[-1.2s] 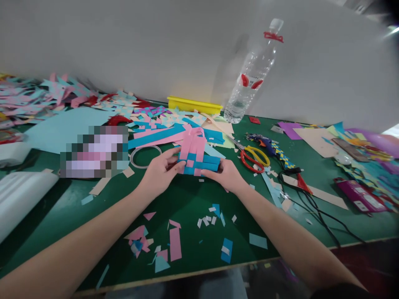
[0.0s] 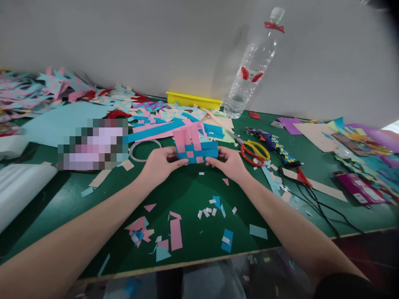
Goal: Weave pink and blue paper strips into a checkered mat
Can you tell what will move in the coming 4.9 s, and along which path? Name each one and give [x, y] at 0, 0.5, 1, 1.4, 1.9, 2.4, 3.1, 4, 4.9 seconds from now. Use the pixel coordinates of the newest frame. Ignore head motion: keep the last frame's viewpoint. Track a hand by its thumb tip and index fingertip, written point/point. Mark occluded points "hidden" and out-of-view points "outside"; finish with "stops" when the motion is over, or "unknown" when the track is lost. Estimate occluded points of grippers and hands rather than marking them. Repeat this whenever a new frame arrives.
pink and blue woven paper mat: [195, 148] [196, 150] [195, 155] [195, 164] [196, 153] [193, 159] [192, 161] [194, 154] [194, 156]
left hand: [191, 161]/[190, 155] [196, 164]/[193, 162] [194, 168]/[188, 170] [192, 171]/[192, 169] [190, 162]/[187, 149] [187, 161]/[180, 136] [188, 160]/[185, 149] [99, 131]/[110, 122] [106, 129]/[108, 129]
right hand: [205, 161]/[206, 157] [203, 164]/[204, 166] [201, 167]/[201, 168] [199, 173]/[200, 173] [206, 160]/[204, 158] [205, 162]/[208, 165] [203, 165]/[204, 167] [204, 158]/[211, 165] [205, 158]/[211, 165]

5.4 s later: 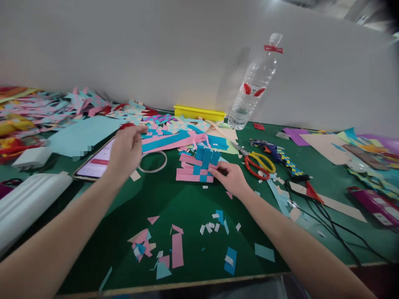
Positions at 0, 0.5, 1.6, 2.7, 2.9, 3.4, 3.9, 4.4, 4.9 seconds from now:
pink and blue woven paper mat: [198, 166] [200, 163] [199, 174] [195, 174] [196, 174] [195, 172] [199, 168] stops
left hand: [139, 135]/[147, 130] [188, 165]/[182, 145] [191, 176]/[191, 175] [190, 178]/[187, 176] [192, 178]/[189, 177] [191, 177]/[187, 172] [187, 171]/[184, 155] [195, 177]/[192, 177] [191, 172]/[189, 173]
right hand: [208, 170]/[214, 177] [209, 168]/[211, 174] [206, 175]/[204, 177] [205, 176]/[202, 177] [204, 178]/[201, 177] [203, 179]/[203, 180] [206, 176]/[206, 175] [201, 184]/[201, 177] [208, 174]/[213, 155]

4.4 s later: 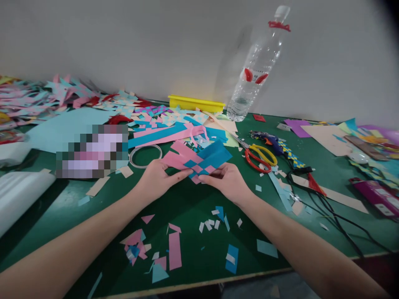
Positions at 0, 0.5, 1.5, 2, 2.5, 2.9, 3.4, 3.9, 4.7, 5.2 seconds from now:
pink and blue woven paper mat: [196, 162] [196, 159] [194, 166] [193, 166] [191, 169] [195, 166] [198, 162] [197, 162] [197, 166] [193, 167]
left hand: [192, 172]/[189, 172] [188, 166]/[186, 167] [190, 168]/[189, 166] [189, 168]/[189, 166] [188, 166]/[188, 169] [185, 161]/[187, 162] [183, 162]/[184, 159] [185, 163]/[182, 165] [189, 170]/[186, 168] [187, 169]/[185, 169]
right hand: [199, 179]/[199, 172] [207, 168]/[212, 148] [206, 170]/[204, 168] [206, 172]/[201, 172] [203, 174]/[199, 173] [203, 173]/[201, 172] [207, 168]/[206, 167] [205, 170]/[203, 165] stops

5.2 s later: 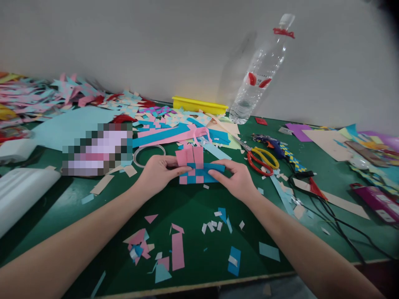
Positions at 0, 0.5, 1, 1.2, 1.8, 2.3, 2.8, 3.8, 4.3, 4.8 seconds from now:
pink and blue woven paper mat: [197, 168] [191, 171] [191, 176] [190, 176] [191, 175] [192, 173] [204, 165] [198, 164] stops
left hand: [191, 169]/[189, 170] [197, 176]/[190, 175] [196, 174]/[189, 177] [195, 174]/[189, 177] [192, 168]/[186, 170] [192, 168]/[190, 168] [193, 168]/[193, 166] stops
right hand: [209, 172]/[207, 168] [206, 177]/[204, 176] [205, 178]/[202, 177] [205, 179]/[202, 178] [207, 174]/[206, 174] [204, 183]/[201, 177] [215, 166]/[217, 170] [213, 169]/[211, 168] [212, 170]/[207, 167] [211, 171]/[209, 169]

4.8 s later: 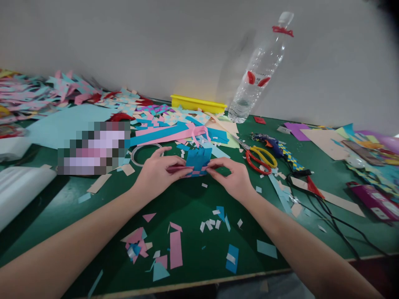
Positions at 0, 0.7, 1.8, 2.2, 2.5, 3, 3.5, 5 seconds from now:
pink and blue woven paper mat: [196, 164] [192, 173] [188, 178] [187, 178] [187, 178] [188, 181] [194, 166] [190, 180]
left hand: [192, 170]/[184, 168] [195, 174]/[197, 173] [195, 178]/[196, 179] [196, 178]/[192, 179] [196, 177]/[191, 176] [196, 176]/[195, 175] [189, 168]/[184, 155] [192, 179]/[194, 183]
right hand: [209, 170]/[207, 168] [205, 180]/[200, 180] [203, 185]/[197, 187] [202, 186]/[197, 187] [202, 185]/[198, 186] [199, 188]/[200, 181] [207, 172]/[209, 168] [198, 186]/[196, 187]

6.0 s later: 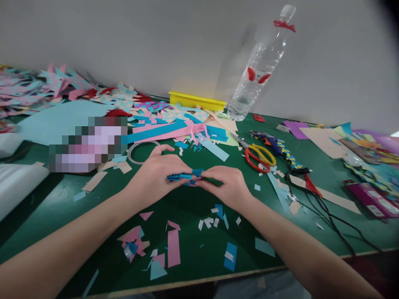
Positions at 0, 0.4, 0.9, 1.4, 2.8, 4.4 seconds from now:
pink and blue woven paper mat: [188, 177] [187, 176] [188, 177] [193, 163] [195, 162] [193, 171]
left hand: [191, 177]/[194, 181] [192, 177]/[193, 178] [192, 177]/[194, 178] [187, 164]/[181, 165] [188, 162]/[183, 147] unknown
right hand: [198, 181]/[196, 181] [200, 179]/[197, 180] [200, 179]/[198, 182] [206, 168]/[206, 170] [209, 164]/[208, 159] [205, 174]/[199, 176]

